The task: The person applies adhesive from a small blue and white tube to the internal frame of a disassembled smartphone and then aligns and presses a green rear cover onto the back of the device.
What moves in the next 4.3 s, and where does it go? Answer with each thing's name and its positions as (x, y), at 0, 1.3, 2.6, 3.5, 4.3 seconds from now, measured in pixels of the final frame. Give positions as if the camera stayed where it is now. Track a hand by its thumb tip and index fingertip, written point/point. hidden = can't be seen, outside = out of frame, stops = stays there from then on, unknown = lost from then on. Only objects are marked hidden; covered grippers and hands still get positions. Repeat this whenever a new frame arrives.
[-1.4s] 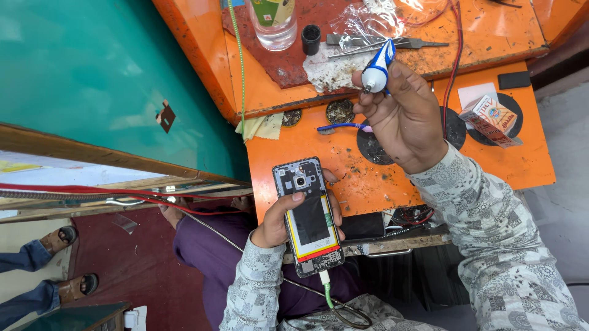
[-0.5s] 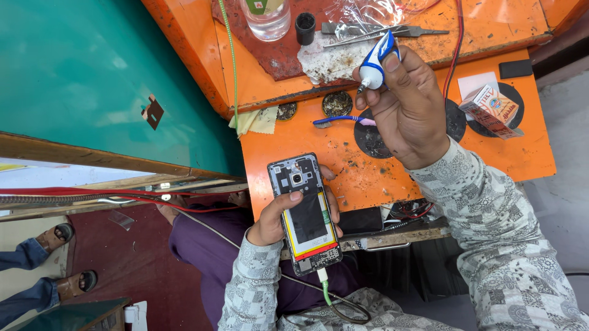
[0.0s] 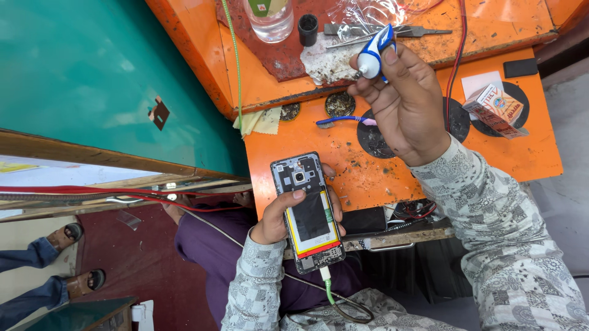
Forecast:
blue and white adhesive tube: (375, 52) (381, 50) (309, 160) (310, 168) (326, 128)
left hand: (301, 191)/(333, 173) (299, 188)/(331, 172) (315, 208)/(342, 205) (315, 211)/(341, 210) (309, 214)/(340, 196)
right hand: (392, 52)/(374, 55) (395, 50)/(379, 49) (313, 167)/(306, 152) (315, 171)/(306, 157) (327, 132)/(327, 123)

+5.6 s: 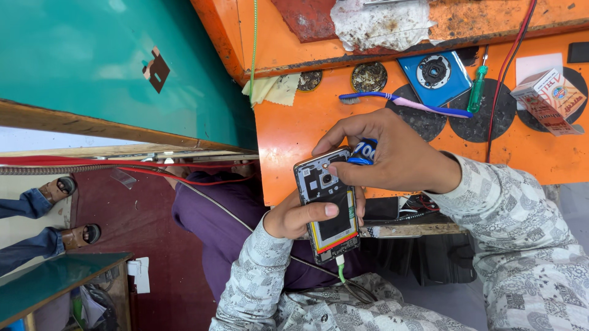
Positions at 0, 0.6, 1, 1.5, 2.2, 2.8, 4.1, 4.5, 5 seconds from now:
disassembled smartphone: (327, 205) (327, 208) (327, 208) (326, 206) (300, 179) (302, 226) (306, 204) (307, 191) (308, 187)
blue and white adhesive tube: (363, 152) (360, 151) (358, 153) (361, 153) (372, 171) (400, 250) (395, 229) (366, 167) (368, 164)
metal charging cable with green and white plug: (341, 273) (342, 274) (341, 275) (343, 278) (377, 224) hidden hidden (369, 237) (366, 235)
left hand: (333, 211)/(358, 196) (335, 215)/(359, 189) (333, 216)/(357, 192) (329, 204)/(358, 188) (292, 173)/(305, 131) (294, 232)/(287, 177) (298, 206)/(307, 160) (293, 186)/(308, 147) (294, 182)/(309, 144)
right hand: (334, 172)/(321, 157) (331, 173)/(322, 164) (331, 173)/(321, 162) (337, 179)/(313, 140) (338, 205)/(333, 136) (358, 255)/(375, 197) (350, 246)/(343, 196) (337, 181)/(337, 173) (343, 181)/(338, 174)

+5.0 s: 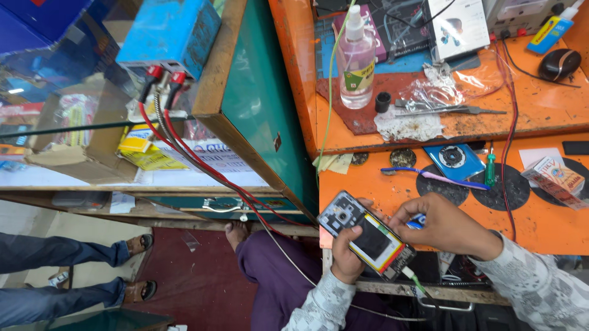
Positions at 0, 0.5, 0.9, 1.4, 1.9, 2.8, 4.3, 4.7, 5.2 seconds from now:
disassembled smartphone: (366, 236) (353, 237) (355, 246) stops
blue and white adhesive tube: (417, 222) (410, 231) (405, 236) (405, 237) (408, 244) (405, 243) hidden (416, 254) (413, 253)
metal charging cable with green and white plug: (418, 282) (408, 286) (409, 297) (407, 299) (407, 297) (408, 299) (405, 308) (410, 295) (412, 296)
left hand: (356, 229)/(368, 203) (343, 237)/(354, 209) (346, 244)/(360, 218) (344, 244)/(359, 218) (345, 246)/(359, 219) (349, 250)/(362, 224) stops
right hand: (396, 233)/(391, 229) (393, 243)/(385, 235) (385, 246)/(384, 246) (385, 248)/(383, 247) (393, 257)/(384, 249) (388, 254)/(389, 252) (390, 256)/(393, 244) (396, 254)/(409, 243) (395, 248)/(393, 230)

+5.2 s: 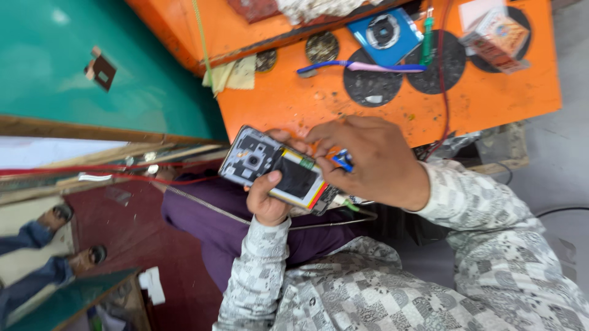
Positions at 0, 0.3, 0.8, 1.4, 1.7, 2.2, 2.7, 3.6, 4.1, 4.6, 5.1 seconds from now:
disassembled smartphone: (279, 170) (280, 171) (271, 214) (291, 222) (335, 171) (373, 94) (367, 99) (447, 117) (334, 118) (311, 136) (307, 133)
blue and white adhesive tube: (343, 161) (384, 159) (502, 131) (339, 239) (377, 203) (391, 141) (398, 139) (462, 167) (419, 152) (384, 140) (354, 130)
pink bubble wrap pouch: hidden hidden hidden hidden hidden (167, 156) (170, 159) (307, 110) (313, 143) stops
green-fronted wooden drawer with metal handle: (106, 174) (106, 174) (106, 174) (106, 174) (114, 173) (122, 180) (110, 190) stops
metal charging cable with green and white plug: (352, 206) (352, 210) (343, 239) (210, 226) (316, 243) (379, 173) (390, 178) (426, 206) (390, 203) (393, 201) (395, 191)
left hand: (275, 177)/(284, 136) (267, 175)/(277, 137) (258, 218)/(261, 184) (219, 238)/(221, 195) (154, 167)/(136, 160) (151, 206)/(142, 206) (171, 166)/(154, 163) (360, 136)/(342, 107) (322, 163)/(295, 134) (290, 166)/(263, 170) (297, 168)/(268, 117)
right hand: (322, 160)/(314, 140) (364, 150)/(351, 146) (449, 121)/(469, 122) (320, 255)/(309, 198) (344, 214)/(354, 158) (364, 156)/(357, 106) (374, 164)/(358, 113) (428, 200)/(422, 129) (364, 155)/(364, 94) (343, 167)/(325, 105) (339, 160)/(313, 113)

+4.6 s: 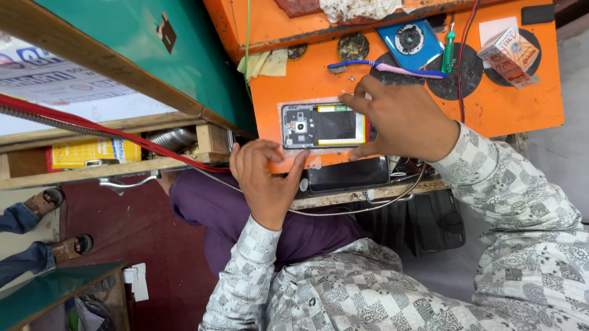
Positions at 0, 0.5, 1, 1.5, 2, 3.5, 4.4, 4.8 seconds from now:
disassembled smartphone: (327, 126) (324, 122) (327, 118) (324, 113) stops
blue and white adhesive tube: (401, 132) (372, 122) (401, 74) (439, 10) hidden hidden hidden hidden
green rear cover with blue inner side: (410, 44) (410, 44) (410, 44) (410, 44) (410, 44) (395, 34) (485, 54) (353, 155)
metal charging cable with green and white plug: (405, 193) (409, 183) (400, 103) stops
left hand: (304, 153)/(277, 153) (310, 156)/(289, 101) (310, 148)/(293, 101) (303, 146)/(293, 103) (288, 180)/(267, 148) (303, 178)/(284, 155) (300, 178)/(283, 151) (314, 199)/(280, 153)
right hand: (356, 158)/(345, 96) (354, 151)/(333, 101) (322, 177)/(314, 149) (403, 29)/(424, 25) unknown

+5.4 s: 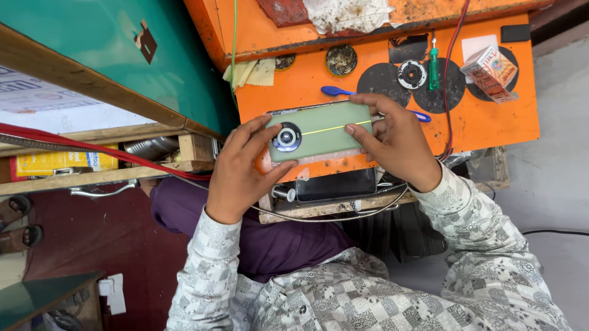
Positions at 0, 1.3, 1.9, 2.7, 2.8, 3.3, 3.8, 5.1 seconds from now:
disassembled smartphone: (308, 108) hidden hidden hidden hidden hidden hidden (325, 137)
green rear cover with blue inner side: (320, 131) (321, 120) (320, 120) (322, 117) (321, 117) (311, 108) (308, 100) (314, 114)
metal charging cable with green and white plug: (391, 204) (391, 204) (391, 204) (391, 204) (391, 204) (391, 204) (391, 204) (400, 127)
left hand: (293, 165)/(277, 125) (294, 156)/(282, 114) (291, 155)/(278, 114) (290, 154)/(276, 114) (291, 154)/(277, 115) (292, 153)/(279, 113) (273, 133)/(263, 102) (296, 154)/(274, 124)
right hand: (350, 131)/(352, 103) (358, 148)/(358, 101) (355, 149)/(354, 103) (360, 138)/(350, 122) (356, 146)/(331, 132) (316, 152)/(308, 137) (310, 156)/(296, 132) (308, 162)/(295, 146)

